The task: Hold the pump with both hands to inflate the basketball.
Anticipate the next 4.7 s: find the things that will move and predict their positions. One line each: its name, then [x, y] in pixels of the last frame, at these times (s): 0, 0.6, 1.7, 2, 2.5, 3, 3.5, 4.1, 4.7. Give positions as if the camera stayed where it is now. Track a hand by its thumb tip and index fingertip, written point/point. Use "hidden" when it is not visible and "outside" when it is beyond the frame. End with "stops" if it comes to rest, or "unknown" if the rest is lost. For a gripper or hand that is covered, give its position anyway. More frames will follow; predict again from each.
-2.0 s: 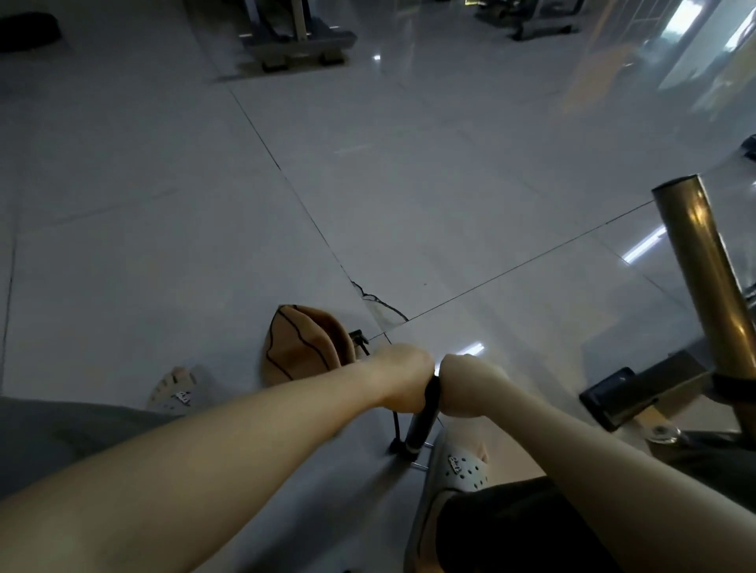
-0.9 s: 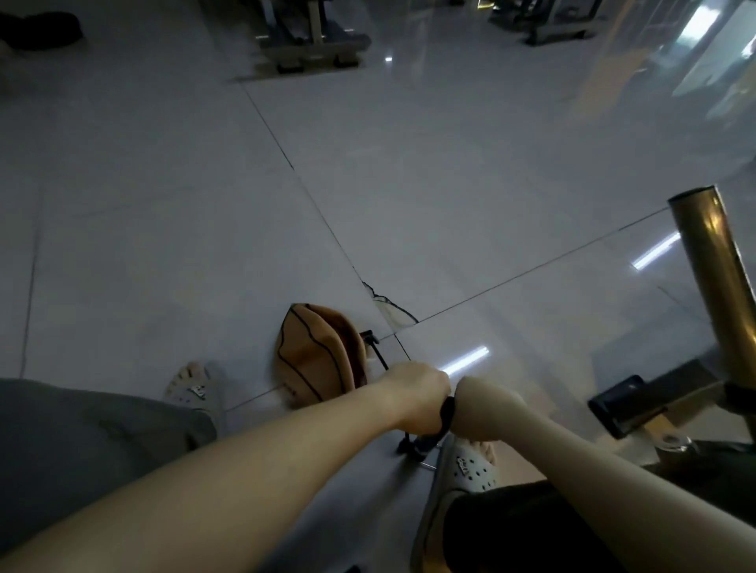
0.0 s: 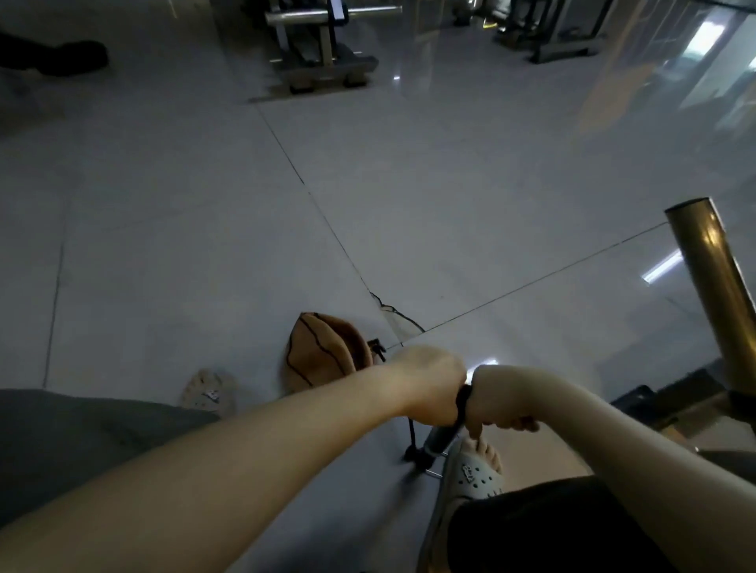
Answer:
black hand air pump: [446, 429] [441, 427] [447, 423] [458, 396] [440, 433] [458, 383] [443, 436] [457, 405] [449, 422]
left hand: [443, 395]/[438, 399] [434, 394]/[428, 398] [438, 387]/[435, 393] [455, 340]/[451, 345] [436, 410]/[432, 409] [452, 333]/[448, 326] [428, 409]/[433, 412] [448, 375]/[449, 377] [439, 395]/[435, 399]
right hand: [476, 431]/[489, 422] [463, 426]/[476, 420] [469, 419]/[479, 415] [495, 373]/[503, 369] [455, 430]/[462, 432] [498, 348]/[504, 347] [469, 434]/[471, 428] [491, 394]/[502, 393] [471, 421]/[482, 411]

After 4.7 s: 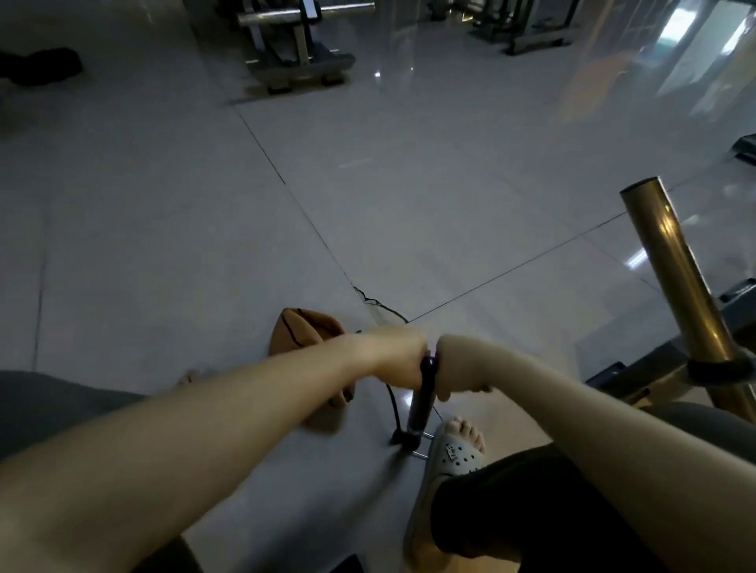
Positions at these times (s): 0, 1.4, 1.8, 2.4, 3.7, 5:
black hand air pump: [422, 399] [418, 406] [415, 423] [413, 410] [415, 425] [429, 356]
left hand: [412, 376]/[408, 379] [412, 373]/[409, 376] [408, 404]/[406, 402] [408, 375]/[403, 377] [407, 409]/[402, 408] [425, 295]/[425, 296]
right hand: [443, 397]/[452, 387] [447, 399]/[455, 393] [437, 419]/[439, 409] [440, 395]/[444, 391] [428, 421]/[436, 416] [461, 318]/[457, 312]

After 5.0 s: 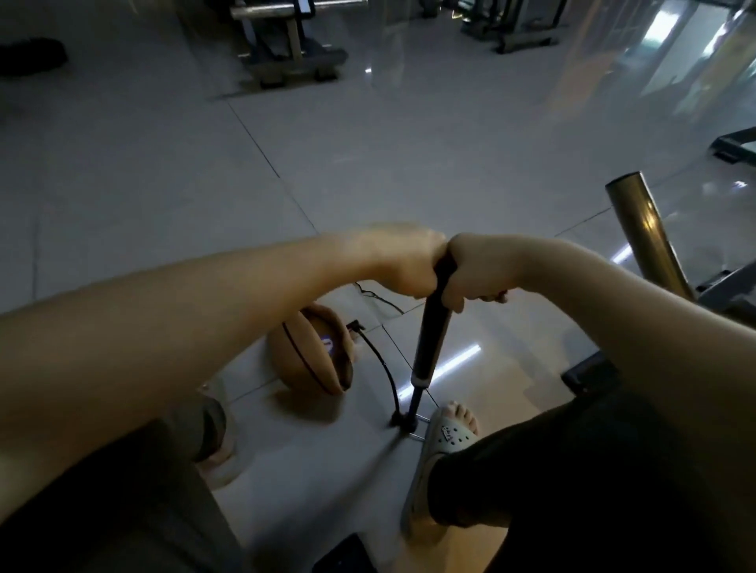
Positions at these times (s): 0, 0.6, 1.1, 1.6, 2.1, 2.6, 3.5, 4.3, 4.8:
black hand air pump: [430, 337] [418, 397] [416, 377] [416, 397] [417, 387] [416, 392] [398, 393] [412, 399] [424, 335]
left hand: [426, 280]/[427, 280] [413, 373]/[412, 370] [412, 342]/[412, 336] [411, 370]/[410, 366] [416, 354]/[416, 347] [411, 366]/[409, 359] [387, 371]/[388, 368] [408, 373]/[407, 370] [420, 291]/[425, 286]
right hand: [459, 301]/[455, 296] [427, 390]/[436, 387] [417, 365]/[426, 353] [417, 391]/[424, 376] [420, 371]/[429, 359] [415, 381]/[424, 370] [398, 382]/[404, 372] [418, 376]/[422, 368] [421, 310]/[432, 298]

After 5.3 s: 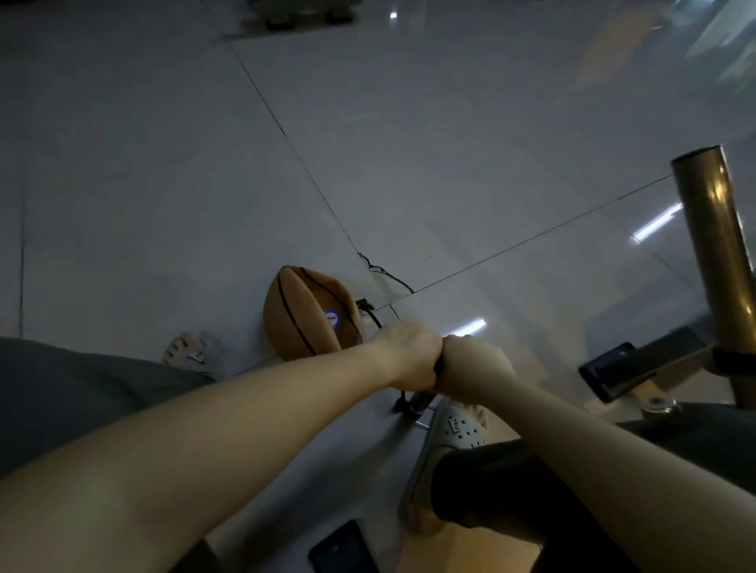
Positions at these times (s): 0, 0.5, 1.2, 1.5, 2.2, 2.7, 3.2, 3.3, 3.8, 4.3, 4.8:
black hand air pump: [425, 396] [450, 336] [433, 386] [442, 361] [432, 375] [427, 390] [446, 359] [444, 359] [431, 389] [439, 354] [428, 399]
left hand: [425, 365]/[426, 360] [447, 267]/[443, 269] [423, 357]/[423, 360] [431, 318]/[429, 325] [416, 342]/[416, 348] [418, 374]/[414, 376] [432, 311]/[435, 316] [430, 312]/[432, 318] [428, 365]/[423, 362] [429, 309]/[427, 313] [423, 379]/[420, 377]
right hand: [444, 375]/[449, 372] [502, 299]/[506, 292] [470, 375]/[476, 379] [487, 338]/[495, 342] [466, 355]/[477, 356] [454, 374]/[454, 375] [495, 333]/[501, 332] [492, 332]/[498, 331] [464, 370]/[465, 370] [482, 330]/[490, 326] [460, 384]/[464, 387]

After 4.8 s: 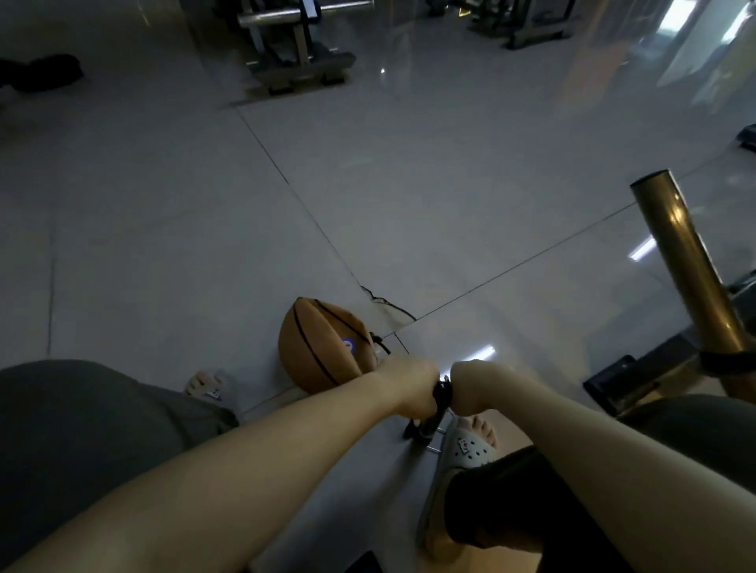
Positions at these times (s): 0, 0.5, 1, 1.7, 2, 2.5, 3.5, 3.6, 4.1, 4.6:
black hand air pump: [433, 415] [437, 392] [436, 405] [435, 404] [433, 392] [427, 406] [432, 405] [436, 406] [442, 367] [437, 405]
left hand: [428, 396]/[425, 394] [424, 364]/[423, 368] [422, 381]/[422, 384] [431, 383]/[426, 384] [414, 367]/[414, 371] [415, 389]/[414, 388] [416, 386]/[420, 390] [419, 387]/[422, 389] [425, 319]/[422, 321] [424, 388]/[424, 387]
right hand: [463, 399]/[467, 402] [468, 380]/[472, 380] [469, 393]/[473, 394] [471, 388]/[470, 388] [458, 374]/[466, 373] [451, 390]/[452, 391] [462, 391]/[463, 394] [464, 393]/[466, 396] [479, 340]/[484, 337] [466, 393]/[466, 394]

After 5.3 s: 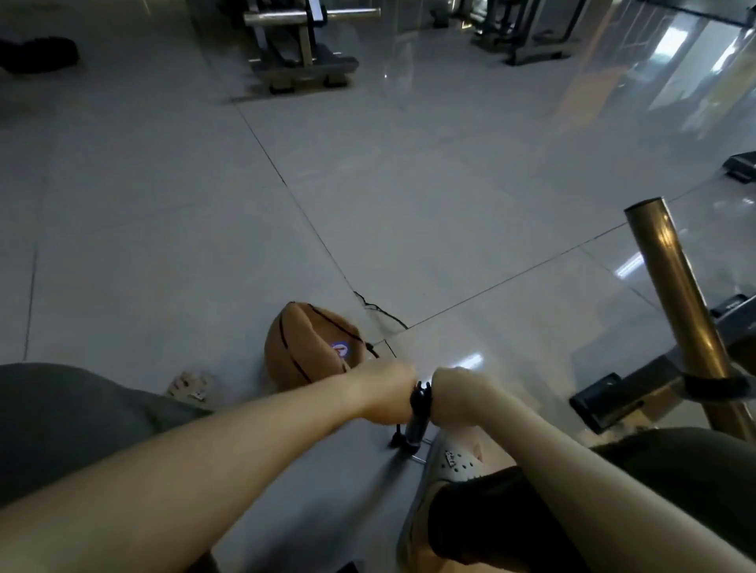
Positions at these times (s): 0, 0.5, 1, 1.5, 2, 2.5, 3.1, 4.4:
black hand air pump: [418, 416] [419, 418] [416, 426] [427, 406] [420, 421] [434, 395] [427, 415] [434, 401]
left hand: [396, 398]/[394, 404] [404, 393]/[395, 396] [399, 415]/[401, 412] [408, 375]/[404, 377] [407, 408]/[407, 407] [418, 360]/[414, 362] [417, 398]/[416, 395] [418, 367]/[413, 370]
right hand: [444, 410]/[447, 410] [451, 397]/[457, 399] [442, 420]/[442, 418] [462, 387]/[472, 388] [443, 416]/[444, 414] [469, 378]/[479, 374] [455, 401]/[455, 403] [460, 382]/[472, 373]

